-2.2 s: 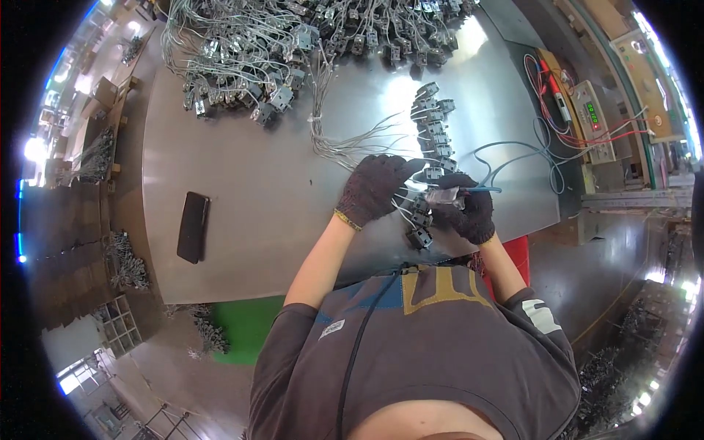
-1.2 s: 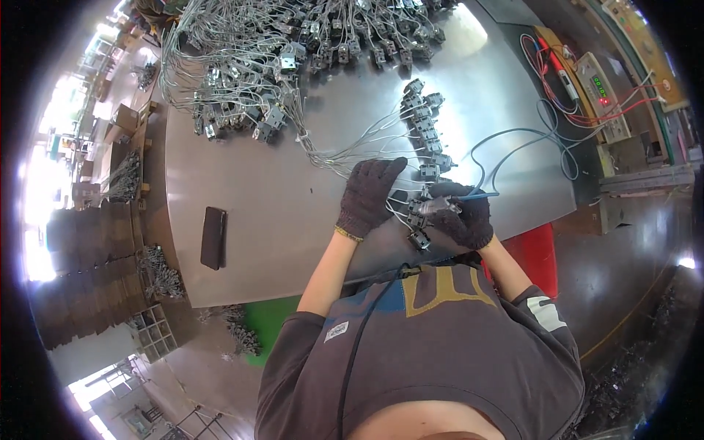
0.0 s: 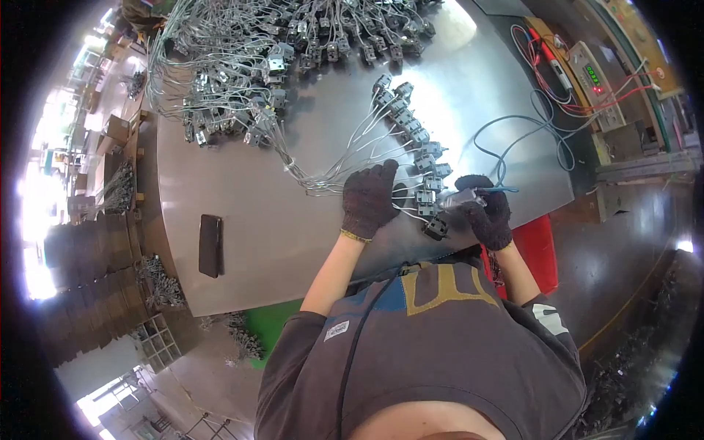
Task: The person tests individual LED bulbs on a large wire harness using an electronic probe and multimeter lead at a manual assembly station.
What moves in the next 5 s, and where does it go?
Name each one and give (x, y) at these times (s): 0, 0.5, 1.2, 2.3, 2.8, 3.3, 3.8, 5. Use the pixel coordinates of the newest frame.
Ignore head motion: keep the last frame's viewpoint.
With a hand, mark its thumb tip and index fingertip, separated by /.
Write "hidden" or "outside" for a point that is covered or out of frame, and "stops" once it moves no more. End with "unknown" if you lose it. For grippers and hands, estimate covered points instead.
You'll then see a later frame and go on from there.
test plug with blue cable: (460, 199) (463, 204) (459, 205) (457, 199) (443, 190) (441, 194) (441, 196) (438, 222)
left hand: (401, 187)/(391, 167) (400, 189)/(390, 166) (405, 193)/(390, 166) (403, 199)/(390, 166) (406, 192)/(394, 165) (404, 191)/(392, 167) (404, 191)/(393, 166) (417, 233)/(420, 211)
right hand: (459, 205)/(463, 180) (466, 204)/(467, 195) (460, 204)/(464, 196) (449, 198)/(450, 193) (444, 198)/(436, 179) (437, 208)/(434, 179) (432, 213)/(429, 181) (432, 245)/(426, 211)

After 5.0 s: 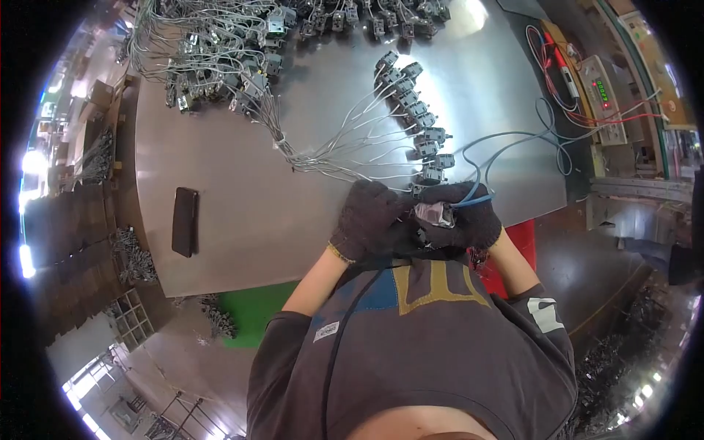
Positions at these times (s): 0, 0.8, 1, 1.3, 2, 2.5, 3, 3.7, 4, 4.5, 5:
test plug with blue cable: (436, 213) (448, 181) (449, 182) (454, 191) (448, 189) (444, 192) (447, 193) (463, 209) stops
left hand: (410, 223)/(416, 199) (415, 218)/(415, 187) (418, 209)/(418, 178) (417, 208)/(422, 176) (417, 207)/(422, 176) (417, 208)/(421, 177) (418, 209)/(421, 175) (426, 211)/(422, 176) stops
right hand: (427, 237)/(424, 201) (437, 196)/(438, 165) (437, 195)/(437, 167) (451, 199)/(449, 172) (443, 206)/(440, 174) (438, 211)/(434, 180) (442, 212)/(438, 177) (460, 210)/(460, 196) (454, 211)/(457, 196) (462, 214)/(459, 198) (455, 215)/(456, 197)

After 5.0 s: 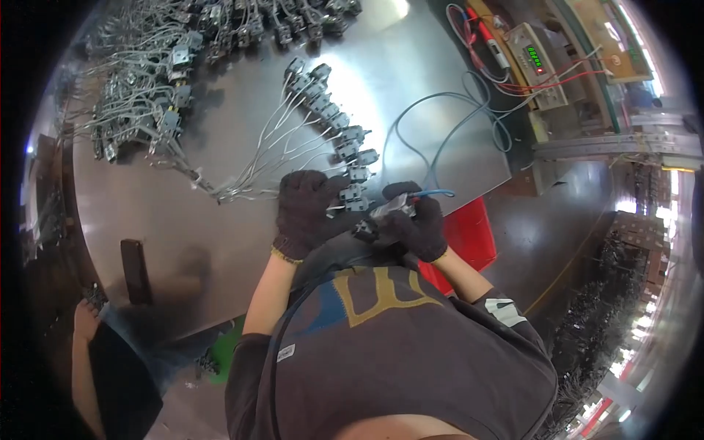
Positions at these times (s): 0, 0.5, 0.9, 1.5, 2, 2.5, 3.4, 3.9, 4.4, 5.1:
wire harness with grey lamp sockets: (292, 151) (291, 151) (294, 150) (290, 163) (289, 157) (298, 159) (297, 158) (294, 147) (292, 148) (308, 145)
test plug with blue cable: (393, 207) (393, 208) (424, 175) (457, 108) stops
black test clip with red tip and red lead: (486, 33) (486, 33) (486, 33) (486, 33) (486, 33) (486, 33) outside hidden hidden (310, 52)
left hand: (357, 215)/(348, 184) (357, 215)/(345, 183) (356, 213)/(352, 180) (241, 192)/(200, 194) (206, 141)/(194, 136) (234, 79)/(237, 82) (233, 78)/(238, 88) (236, 80)/(222, 84) (225, 87)/(220, 87) (237, 78)/(238, 68)
right hand: (389, 215)/(388, 195) (389, 218)/(390, 195) (430, 180)/(427, 165) (398, 108)/(401, 78) (298, 72)/(300, 70) (382, 99)/(381, 80) outside unknown

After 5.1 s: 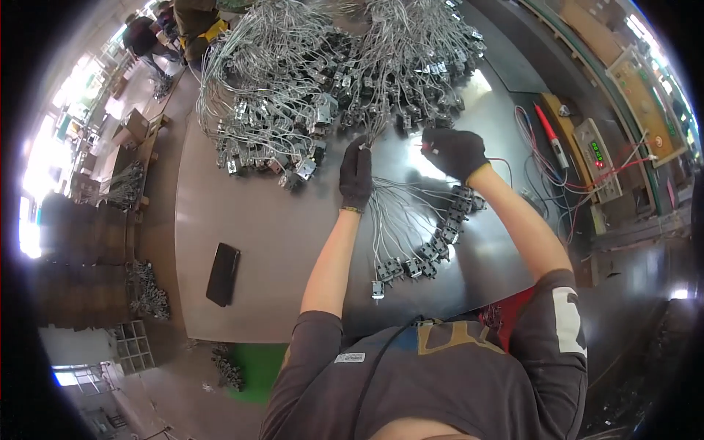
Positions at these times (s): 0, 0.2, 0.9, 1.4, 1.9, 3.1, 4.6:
wire harness with grey lamp sockets: (410, 220) (412, 220) (404, 228) (406, 228) (402, 230) (400, 233) (401, 238)
black test clip with red tip and red lead: (431, 148) (447, 137) (467, 157) stops
left hand: (364, 150)/(364, 141) (365, 152)/(365, 143) (370, 157)/(372, 147) (380, 155)/(388, 162) (380, 163)/(382, 159) (391, 156)/(390, 159) (400, 161)/(399, 153)
right hand: (422, 152)/(431, 145) (443, 143)/(449, 132) (359, 145)/(363, 138) (362, 135)/(369, 132) (362, 137)/(352, 138) (351, 120)/(350, 127) (381, 149)/(392, 140)

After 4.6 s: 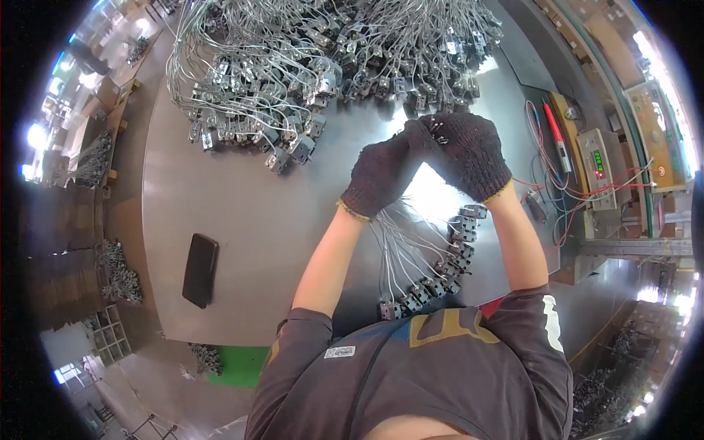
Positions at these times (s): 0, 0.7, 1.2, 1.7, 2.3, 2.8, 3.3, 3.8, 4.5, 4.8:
black test clip with red tip and red lead: (488, 152) (488, 152) (479, 145) (516, 128) (416, 161) (415, 150) (414, 152) (409, 144) (439, 159) (439, 159)
left hand: (423, 150)/(419, 139) (394, 145)/(405, 141) (389, 132)/(396, 151) (391, 137)/(401, 147) (384, 132)/(396, 132) (386, 132)/(391, 134) (390, 136)/(398, 139) (388, 136)/(398, 140) (209, 271)/(185, 257) (206, 256)/(184, 244)
right hand: (408, 135)/(419, 125) (396, 135)/(401, 126) (483, 150)/(483, 142) (511, 132)/(508, 122) (410, 162)/(409, 152) (413, 150)/(413, 147) (414, 156)/(415, 151) (407, 148)/(414, 144) (553, 210)/(562, 198) (553, 230)/(559, 223)

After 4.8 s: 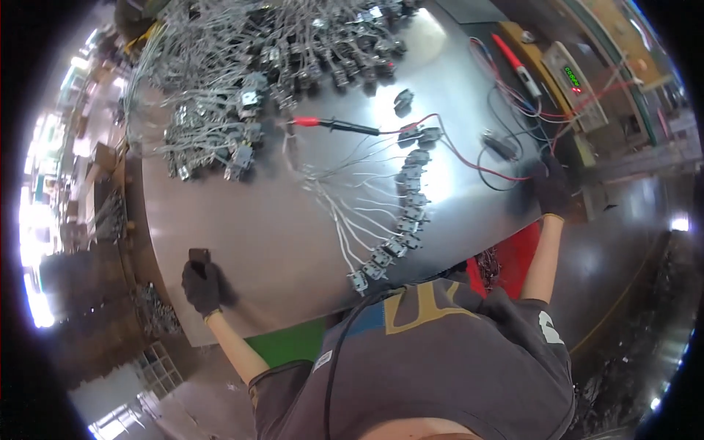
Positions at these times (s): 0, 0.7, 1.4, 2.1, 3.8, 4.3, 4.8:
wire harness with grey lamp sockets: (363, 203) (374, 196) (340, 211) stops
black test clip with red tip and red lead: (333, 125) (333, 125) (307, 142) (319, 136) stops
large red probe with grey handle: (517, 66) (517, 66) (517, 66) (510, 63) hidden (411, 210) (409, 198)
left hand: (209, 266)/(190, 261) (359, 187)/(355, 162) (337, 181)/(326, 184) (217, 256)/(210, 244) (210, 267)/(194, 264) (209, 266)/(193, 264) (204, 264)/(191, 265)
right hand: (540, 165)/(547, 157) (438, 91)/(432, 72) (437, 140)/(436, 134) (522, 73)/(534, 68) unknown

